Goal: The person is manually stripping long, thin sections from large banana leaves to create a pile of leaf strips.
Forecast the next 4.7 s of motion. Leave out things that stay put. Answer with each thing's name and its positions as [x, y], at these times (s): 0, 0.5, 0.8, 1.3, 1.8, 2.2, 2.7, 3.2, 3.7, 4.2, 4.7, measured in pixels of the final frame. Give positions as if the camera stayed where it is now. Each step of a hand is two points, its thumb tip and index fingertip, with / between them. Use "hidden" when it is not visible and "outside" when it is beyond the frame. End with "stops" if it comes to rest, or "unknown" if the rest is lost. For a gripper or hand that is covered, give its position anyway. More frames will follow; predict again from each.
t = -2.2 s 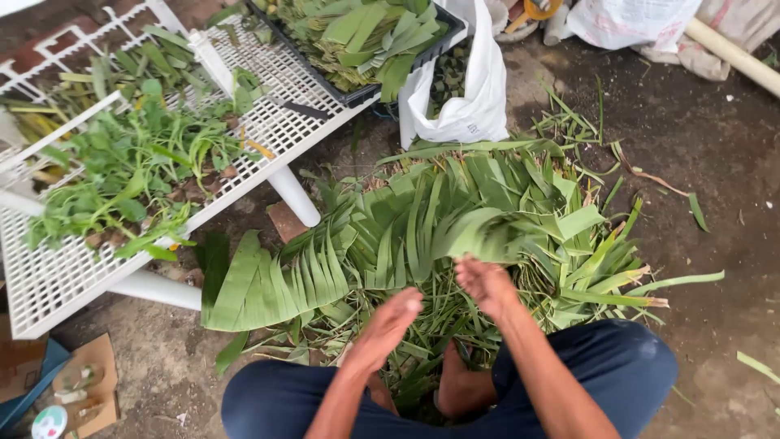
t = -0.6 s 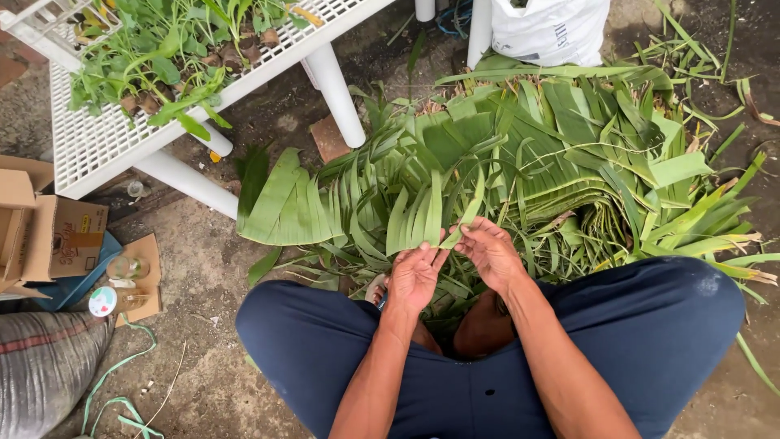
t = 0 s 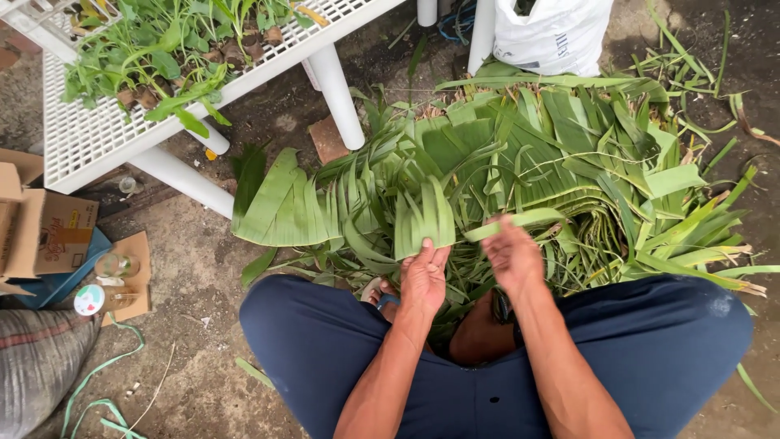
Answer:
bunch of banana leaf strips: [518, 222] [590, 192] [433, 301] [521, 262] [536, 216] [514, 227] [495, 219] [494, 218] [492, 219] [494, 217] [508, 217]
left hand: [430, 238]/[431, 233] [429, 243]/[424, 259] [429, 238]/[422, 254] [436, 234]/[431, 250] [439, 243]/[436, 252] [435, 245]/[433, 251] [437, 247]/[434, 244] [432, 235]/[437, 232] [439, 244]/[435, 237] stops
right hand: [505, 220]/[497, 222] [562, 242]/[547, 214] [523, 252]/[484, 207] [551, 112]/[531, 74] [520, 220]/[511, 226] [498, 226]/[482, 233] [464, 240]/[463, 239] [457, 250]/[462, 241] [459, 251]/[464, 242] [464, 246]/[467, 237] [478, 229]/[477, 228]

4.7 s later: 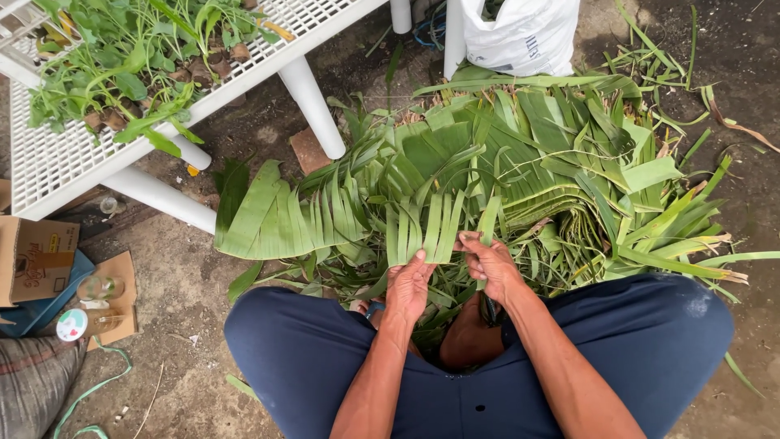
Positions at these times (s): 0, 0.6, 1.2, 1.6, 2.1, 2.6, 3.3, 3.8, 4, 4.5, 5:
split banana leaf: [400, 229] [401, 229] [403, 232] [402, 232] [397, 229] [407, 234] [396, 231] [412, 226] [413, 228] [408, 226] [415, 221]
bunch of banana leaf strips: [487, 223] [484, 223] [491, 229] [501, 215] [502, 219] [487, 221] [568, 196] [504, 215] [513, 223] [482, 238] [494, 235]
left hand: [425, 256]/[417, 248] [427, 256]/[418, 248] [432, 260]/[426, 256] [432, 260]/[425, 256] [424, 257]/[417, 251] [432, 255]/[432, 252] [419, 253]/[437, 249] [422, 249]/[446, 246] [426, 250]/[448, 247] [425, 250]/[433, 249] [426, 248]/[436, 243]
right hand: [459, 236]/[458, 235] [449, 244]/[454, 238] [465, 235]/[464, 237] [509, 221]/[479, 226] [472, 226]/[464, 235] [450, 236]/[452, 236] [563, 191]/[566, 200] [497, 228]/[495, 223] [491, 232]/[496, 224] [456, 236]/[455, 259] [455, 240]/[461, 240]

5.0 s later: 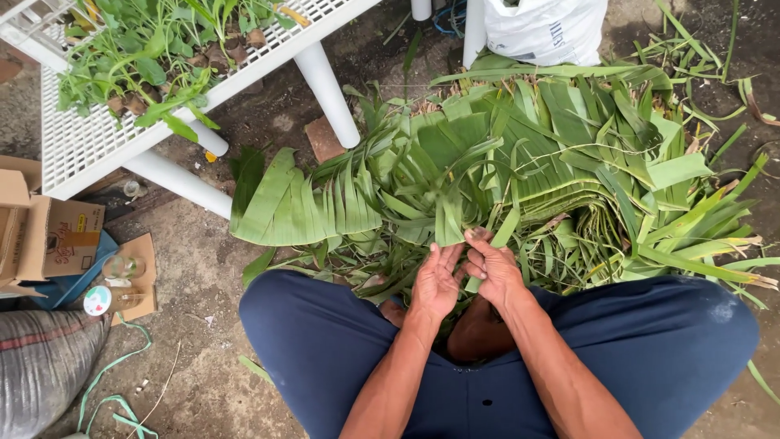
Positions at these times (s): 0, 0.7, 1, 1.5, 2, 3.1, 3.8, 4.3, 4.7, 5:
split banana leaf: [424, 213] [425, 215] [425, 219] [392, 207] [406, 212] [385, 217] [388, 220] [401, 222] [428, 222] [437, 228]
bunch of banana leaf strips: [505, 230] [525, 228] [513, 215] [550, 202] [539, 217] [534, 218] [539, 225] [505, 214] [522, 207] [538, 209]
left hand: [435, 242]/[445, 237] [436, 242]/[434, 240] [442, 246]/[440, 240] [461, 255]/[467, 279] [446, 239]/[465, 246] [379, 255]/[405, 237] [383, 258]/[397, 231] [392, 252]/[410, 234] [435, 254]/[437, 244] [445, 260]/[445, 253]
right hand: [464, 235]/[470, 234] [503, 227]/[487, 230] [486, 218]/[470, 232] [503, 217]/[509, 215] [498, 227]/[501, 225] [522, 214]/[514, 212] [528, 220]/[515, 229] [462, 226]/[470, 219] [489, 226]/[498, 222] [501, 236]/[505, 242]

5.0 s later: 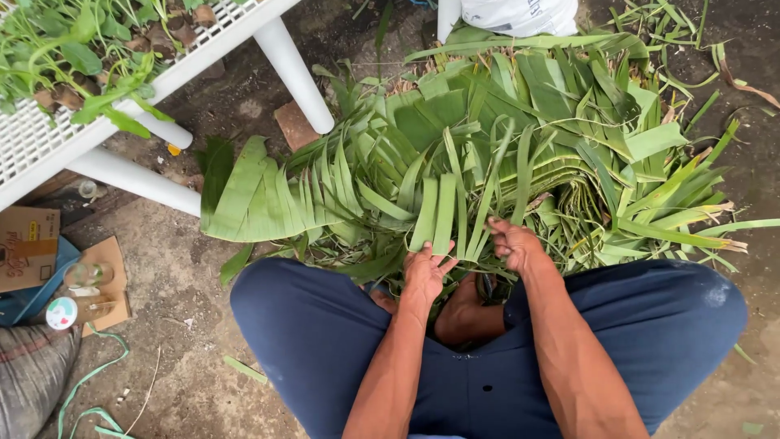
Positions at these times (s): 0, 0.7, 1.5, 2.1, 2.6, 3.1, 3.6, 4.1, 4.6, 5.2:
split banana leaf: [420, 213] [414, 212] [410, 208] [405, 208] [404, 207] [401, 209] [393, 216] stops
bunch of banana leaf strips: [522, 189] [532, 203] [496, 200] [499, 200] [501, 197] [524, 195] [569, 202] [523, 194] [509, 193] [488, 190]
left hand: [430, 245]/[429, 237] [406, 237]/[420, 237] [438, 241]/[429, 232] [438, 240]/[428, 231] [412, 233]/[432, 229] [413, 235]/[429, 227] [402, 242]/[420, 239] [385, 244]/[400, 230] [387, 245]/[404, 229] [397, 245]/[418, 235]
right hand: [485, 218]/[490, 224] [499, 210]/[494, 216] [458, 224]/[465, 222] [463, 220]/[470, 224] [462, 218]/[469, 223] [478, 212]/[489, 219] [521, 207]/[528, 209] [505, 202]/[498, 200] [484, 209]/[479, 212] [446, 220]/[451, 216]

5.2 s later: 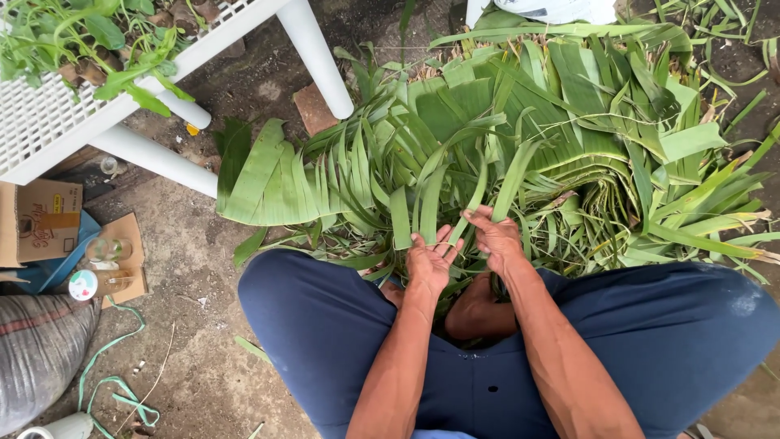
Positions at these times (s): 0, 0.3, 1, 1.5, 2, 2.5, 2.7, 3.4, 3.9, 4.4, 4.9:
bunch of banana leaf strips: [511, 185] [525, 180] [518, 183] [532, 182] [540, 179] [498, 194] [485, 202] [488, 191] [497, 191] stops
left hand: [413, 237]/[434, 228] [415, 235]/[439, 228] [413, 229]/[431, 218] [413, 226]/[435, 215] [416, 224]/[438, 219] [408, 228]/[425, 217] [400, 232]/[412, 221] [422, 220]/[438, 213] [444, 219]/[444, 218] [456, 222]/[446, 219] [454, 220]/[447, 217]
right hand: [465, 214]/[470, 211] [474, 205]/[478, 197] [471, 211]/[475, 210] [479, 204]/[483, 205] [500, 192]/[499, 200] [472, 202]/[472, 211] [460, 218]/[453, 223] [458, 213]/[460, 218] [461, 215]/[466, 213] [461, 222]/[465, 224] [461, 210]/[466, 210]

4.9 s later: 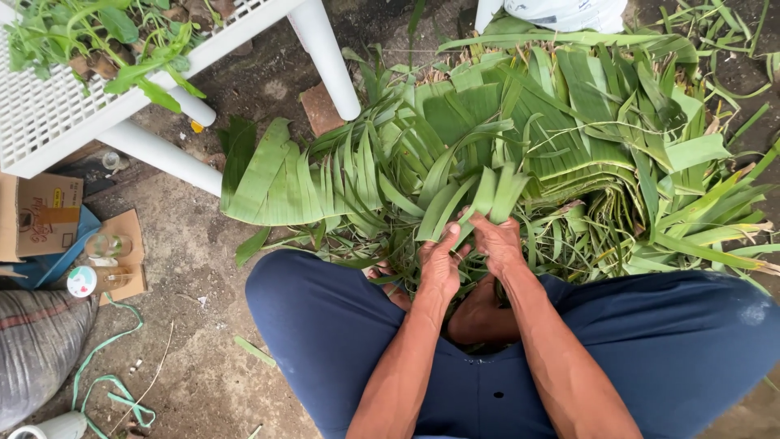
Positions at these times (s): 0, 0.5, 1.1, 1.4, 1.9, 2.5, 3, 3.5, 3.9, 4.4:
split banana leaf: [424, 205] [417, 204] [421, 203] [423, 201] [427, 203] [427, 206] [417, 200] [432, 196] [438, 190] [434, 195]
bunch of banana leaf strips: [500, 195] [634, 189] [550, 197] [592, 194] [502, 211] [498, 213] [515, 208] [521, 188] [533, 195] [540, 194]
left hand: [460, 226]/[452, 223] [431, 222]/[434, 222] [420, 226]/[428, 230] [421, 219]/[434, 213] [421, 223]/[438, 220] [422, 230]/[442, 236] [470, 236]/[471, 244] [491, 243]/[477, 267] [429, 213]/[443, 197] [443, 228]/[427, 211]
right hand: [467, 216]/[472, 217] [577, 202]/[564, 198] [517, 205]/[526, 206] [566, 186]/[556, 188] [482, 218]/[457, 230] [491, 217]/[480, 233] [484, 219]/[491, 221] [502, 251]/[502, 232] [491, 225]/[497, 222] [499, 211]/[501, 213]

